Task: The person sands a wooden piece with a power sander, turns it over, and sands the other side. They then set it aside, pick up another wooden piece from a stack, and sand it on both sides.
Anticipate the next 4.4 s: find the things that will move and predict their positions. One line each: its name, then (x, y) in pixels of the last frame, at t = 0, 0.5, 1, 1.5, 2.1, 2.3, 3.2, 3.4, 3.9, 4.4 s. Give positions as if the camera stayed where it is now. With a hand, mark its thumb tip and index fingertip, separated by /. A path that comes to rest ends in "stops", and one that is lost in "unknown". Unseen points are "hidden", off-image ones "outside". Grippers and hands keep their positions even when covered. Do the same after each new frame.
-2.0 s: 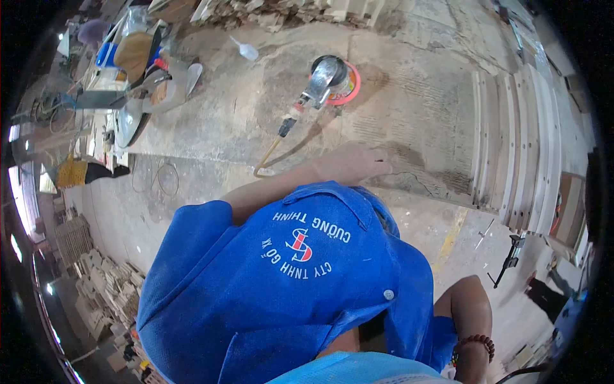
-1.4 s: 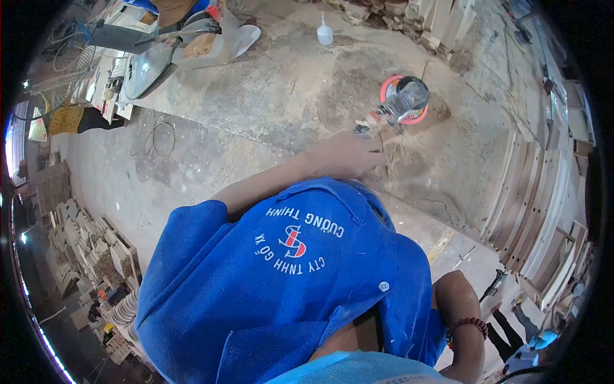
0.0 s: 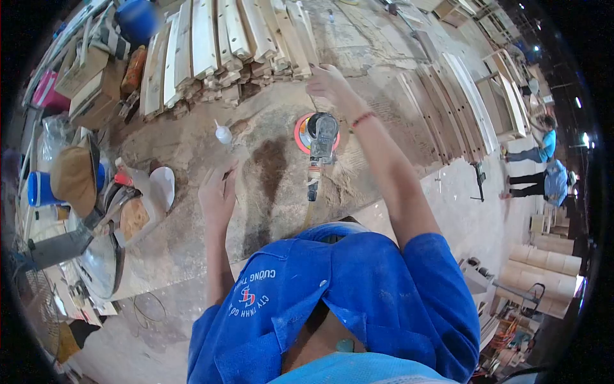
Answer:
orbital sander with red pad: (319, 134) (319, 134) (319, 134) (333, 133) (379, 109) (383, 124) (382, 114) (383, 118) (383, 115) (391, 135)
curved pale wooden slat: (303, 40) (312, 41) (388, 134) (393, 152) (393, 157) (393, 159) (396, 159) stops
left hand: (233, 173)/(233, 164) (262, 179)/(264, 170) (339, 166)/(331, 139) (342, 140)/(330, 112) (389, 113)/(387, 95) (391, 122)/(388, 103) (389, 118)/(387, 99) (388, 118)/(388, 99) (392, 116)/(387, 97) (401, 139)/(396, 122)
right hand: (309, 69)/(311, 71) (335, 63)/(333, 58) (418, 170)/(412, 163) (398, 199)/(404, 192) stops

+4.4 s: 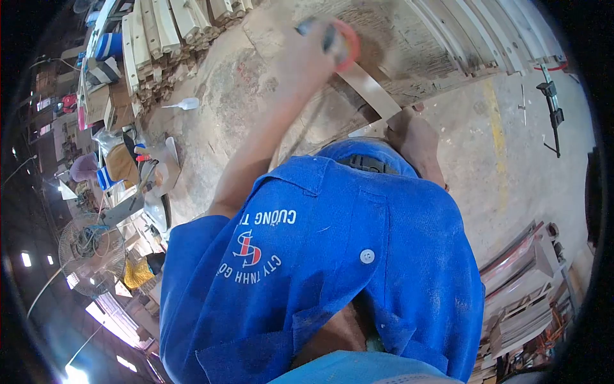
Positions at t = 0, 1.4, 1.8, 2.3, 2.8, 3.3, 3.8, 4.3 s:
orbital sander with red pad: (333, 43) (288, 46) (296, 65) (304, 69) (300, 71) (298, 66) (298, 64) (273, 38)
curved pale wooden slat: (357, 76) (351, 74) (351, 75) (353, 77) (352, 75) (352, 75) (352, 74) (346, 70)
left hand: (343, 45)/(329, 23) (294, 46)/(288, 22) (296, 69)/(294, 40) (301, 78)/(304, 43) (299, 75)/(299, 45) (296, 71)/(299, 41) (296, 68)/(300, 40) (277, 37)/(270, 11)

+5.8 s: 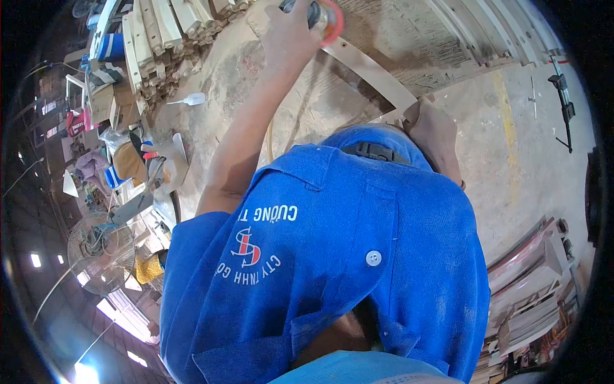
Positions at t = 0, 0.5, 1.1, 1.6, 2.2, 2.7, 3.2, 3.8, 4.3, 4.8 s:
orbital sander with red pad: (319, 19) (362, 57) (289, 36) (315, 39) (359, 63) (357, 55) (326, 34) (346, 39) (369, 69) (245, 47)
curved pale wooden slat: (366, 67) (376, 80) (360, 63) (365, 68) (374, 80) (369, 78) (359, 71) (364, 75) (358, 66) (363, 66)
left hand: (322, 21)/outside (371, 66)/(370, 39) (294, 39)/(283, 12) (320, 40)/(316, 15) (354, 61)/(360, 26) (362, 55)/(359, 32) (335, 34)/(318, 12) (356, 37)/(344, 15) (378, 78)/(376, 47) (251, 47)/(231, 25)

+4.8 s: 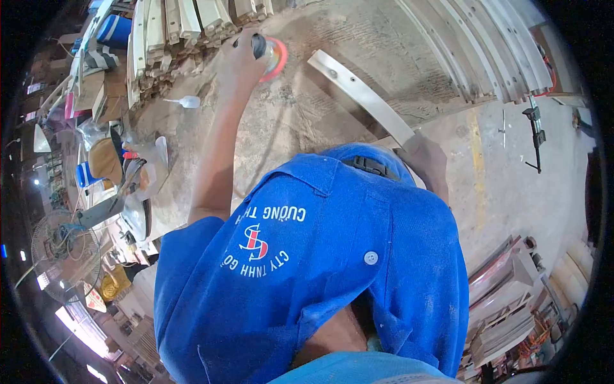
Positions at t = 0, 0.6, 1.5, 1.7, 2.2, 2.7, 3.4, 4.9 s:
orbital sander with red pad: (266, 56) (251, 81) (251, 81) (251, 81) (266, 81) (267, 80) (374, 76) (387, 92)
curved pale wooden slat: (365, 94) (400, 88) (320, 71) (324, 74) (362, 80) (363, 85) (367, 93) (375, 99)
left hand: (267, 57)/(253, 31) (353, 90)/(352, 62) (280, 57)/(283, 49) (287, 62)/(291, 53) (267, 75)/(250, 52) (268, 81)/(252, 54) (370, 77)/(369, 52) (373, 96)/(386, 71)
right hand: (398, 151)/(413, 140) (432, 100)/(439, 75) (394, 132)/(404, 96) (399, 133)/(408, 111) (404, 124)/(411, 112) (401, 126)/(410, 120) (395, 137)/(404, 135) (399, 138)/(406, 137)

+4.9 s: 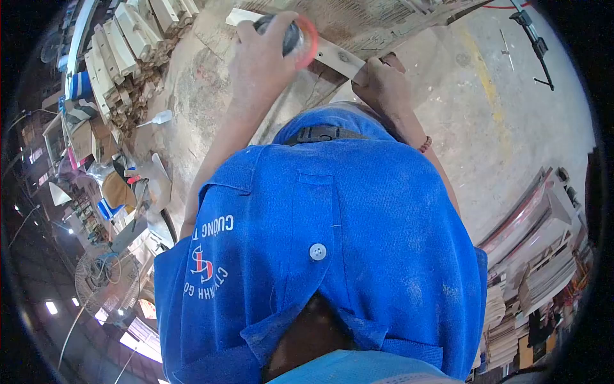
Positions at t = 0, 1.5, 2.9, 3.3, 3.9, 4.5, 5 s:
orbital sander with red pad: (292, 38) (237, 19) (277, 56) (264, 53) (284, 61) (229, 31) (234, 24)
curved pale wooden slat: (317, 48) (304, 44) (305, 50) (308, 51) (306, 50) (298, 47) (303, 46)
left hand: (296, 48)/(295, 16) (236, 2)/outside (265, 56)/(261, 27) (271, 61)/(268, 33) (290, 77)/(285, 44) (240, 30)/(224, 15) (246, 23)/(236, 5)

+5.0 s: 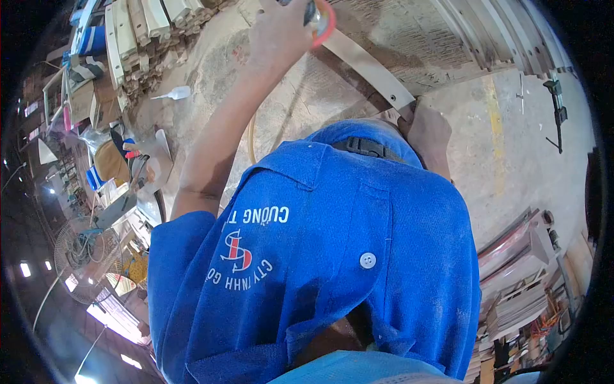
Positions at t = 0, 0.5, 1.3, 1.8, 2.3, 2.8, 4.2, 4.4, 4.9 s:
orbital sander with red pad: (311, 17) (306, 19) (319, 54) (309, 51) (290, 42) (316, 37) (284, 14) (286, 12) (356, 49)
curved pale wooden slat: (357, 58) (358, 58) (364, 62) (363, 61) (363, 63) (363, 65) (358, 53) (359, 53) (376, 67)
left hand: (319, 20)/outside (323, 24)/outside (320, 61)/(324, 33) (308, 60)/(310, 28) (292, 48)/(286, 22) (317, 46)/(318, 16) (289, 10)/outside (292, 6)/outside (372, 65)/(376, 38)

